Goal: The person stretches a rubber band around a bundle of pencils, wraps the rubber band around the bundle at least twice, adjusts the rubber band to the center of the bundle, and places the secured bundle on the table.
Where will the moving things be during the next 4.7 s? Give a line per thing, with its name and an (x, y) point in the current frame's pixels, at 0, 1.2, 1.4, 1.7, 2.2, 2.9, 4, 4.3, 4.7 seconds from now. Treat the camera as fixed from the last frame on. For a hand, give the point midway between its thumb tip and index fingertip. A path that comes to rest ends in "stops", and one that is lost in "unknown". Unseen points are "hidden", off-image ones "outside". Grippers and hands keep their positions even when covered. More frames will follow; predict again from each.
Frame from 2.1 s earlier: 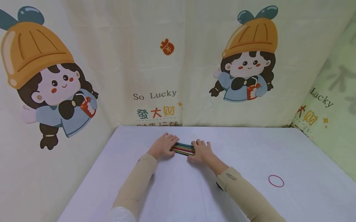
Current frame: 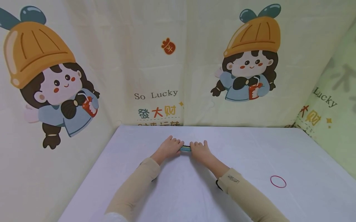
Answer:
left hand: (181, 149) (189, 150) (189, 151) (185, 150) stops
right hand: (193, 150) (201, 152) (200, 153) (205, 149) (210, 153) (210, 153) (212, 155) (237, 155) (266, 173)

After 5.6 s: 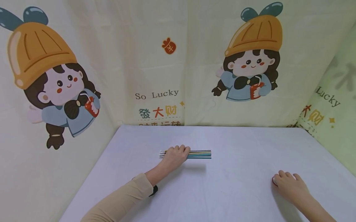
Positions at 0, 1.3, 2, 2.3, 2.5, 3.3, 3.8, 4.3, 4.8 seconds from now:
bundle of colored pencils: (186, 154) (192, 156) (191, 154) (190, 153) (189, 152) (188, 145) (188, 144) (189, 142) (189, 148)
red rubber band: (275, 181) (229, 156) (214, 152) (212, 153) (210, 154) (209, 152) (210, 148) (210, 144) (214, 150)
left hand: (186, 152) (192, 154) (191, 153) (190, 153) (189, 153) (187, 146) (187, 145) (188, 143) (189, 146)
right hand: (280, 185) (233, 160) (217, 160) (215, 163) (212, 166) (210, 163) unknown

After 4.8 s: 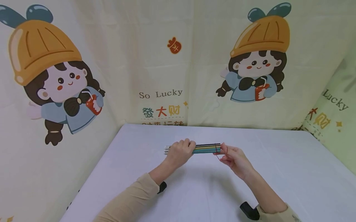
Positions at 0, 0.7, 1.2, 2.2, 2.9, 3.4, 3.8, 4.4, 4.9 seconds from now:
red rubber band: (220, 152) (218, 152) (212, 148) (214, 140) (215, 152) (217, 158) (218, 155) (216, 150) (213, 148)
right hand: (220, 148) (217, 152) (215, 162) (223, 144) (219, 151) (216, 157) (216, 155) (218, 157) (220, 155)

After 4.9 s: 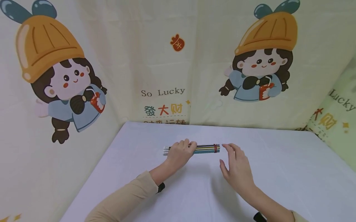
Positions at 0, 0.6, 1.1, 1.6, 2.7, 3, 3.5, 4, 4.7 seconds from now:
bundle of colored pencils: (192, 149) (194, 154) (195, 157) (199, 159) (199, 160) (200, 159) (198, 159) (202, 160) (199, 160)
red rubber band: (216, 149) (218, 154) hidden hidden hidden hidden (216, 158) hidden hidden
left hand: (191, 145) (193, 150) (194, 154) (196, 155) stops
right hand: (223, 156) (220, 156) (220, 156) (218, 157) (219, 160) (218, 159) (219, 159) (212, 161) (218, 160)

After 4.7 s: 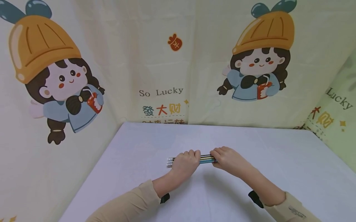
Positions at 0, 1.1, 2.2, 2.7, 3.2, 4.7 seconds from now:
bundle of colored pencils: (197, 160) (199, 159) (198, 155) (200, 157) (198, 154) (204, 157)
left hand: (195, 157) (196, 157) (187, 153) (185, 156) (182, 153) (187, 155)

